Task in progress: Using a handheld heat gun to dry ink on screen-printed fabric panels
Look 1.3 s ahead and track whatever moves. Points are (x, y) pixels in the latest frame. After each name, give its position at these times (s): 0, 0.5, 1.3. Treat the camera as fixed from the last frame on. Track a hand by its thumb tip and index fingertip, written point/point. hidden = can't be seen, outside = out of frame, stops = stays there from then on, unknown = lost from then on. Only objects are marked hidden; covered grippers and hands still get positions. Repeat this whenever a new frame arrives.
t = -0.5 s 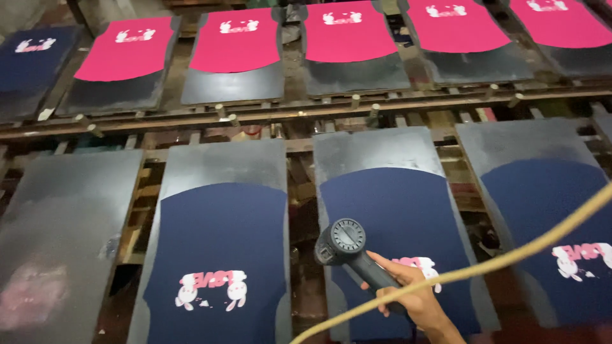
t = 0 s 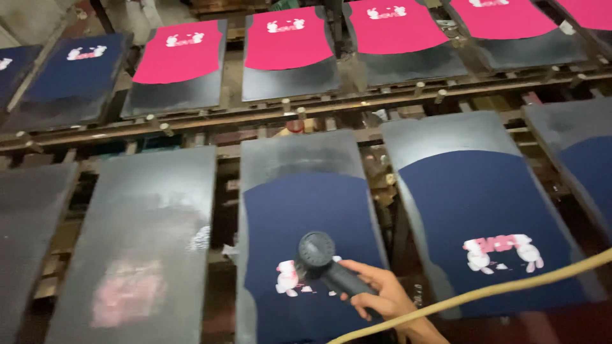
black heat gun: (325, 262) outside outside
right hand: (355, 301)/(340, 261) outside outside

